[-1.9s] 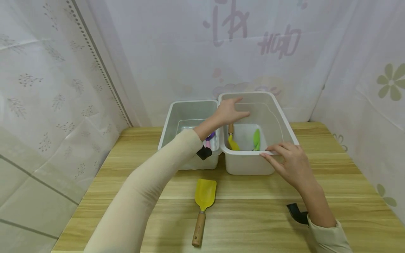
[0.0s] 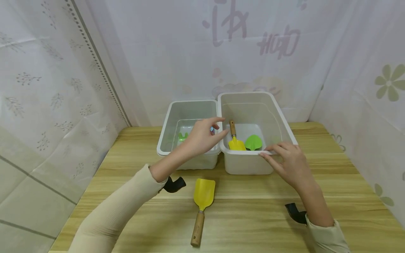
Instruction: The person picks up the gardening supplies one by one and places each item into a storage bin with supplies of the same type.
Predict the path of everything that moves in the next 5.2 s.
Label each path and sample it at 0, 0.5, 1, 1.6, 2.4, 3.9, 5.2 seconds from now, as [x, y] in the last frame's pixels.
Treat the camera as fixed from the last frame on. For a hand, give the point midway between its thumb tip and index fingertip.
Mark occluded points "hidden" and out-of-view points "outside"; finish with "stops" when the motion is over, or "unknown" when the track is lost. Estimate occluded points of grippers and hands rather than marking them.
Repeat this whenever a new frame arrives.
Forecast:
left hand: [222, 126] [219, 139] [218, 148] [210, 165] [204, 179] [206, 193] [204, 187]

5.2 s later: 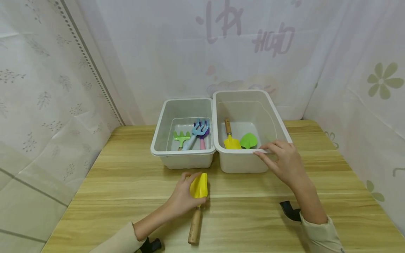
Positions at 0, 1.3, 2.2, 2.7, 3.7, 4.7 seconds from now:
yellow square-bladed shovel with wooden handle: [199, 204] [201, 201] [205, 195] [205, 187] [210, 169] [219, 151]
left hand: [199, 187] [204, 183] [210, 175] [211, 166] [214, 148] [223, 131]

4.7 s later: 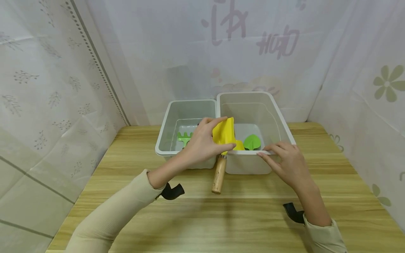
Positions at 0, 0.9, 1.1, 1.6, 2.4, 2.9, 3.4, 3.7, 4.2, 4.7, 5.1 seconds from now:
yellow square-bladed shovel with wooden handle: [223, 151] [228, 139] [229, 138] [230, 134] [233, 128] [233, 125] [233, 124] [234, 123] [236, 123] [235, 123] [231, 142]
left hand: [226, 131] [230, 121] [231, 120] [232, 116] [233, 110] [232, 107] [232, 107] [234, 106] [236, 108] [235, 109] [237, 105]

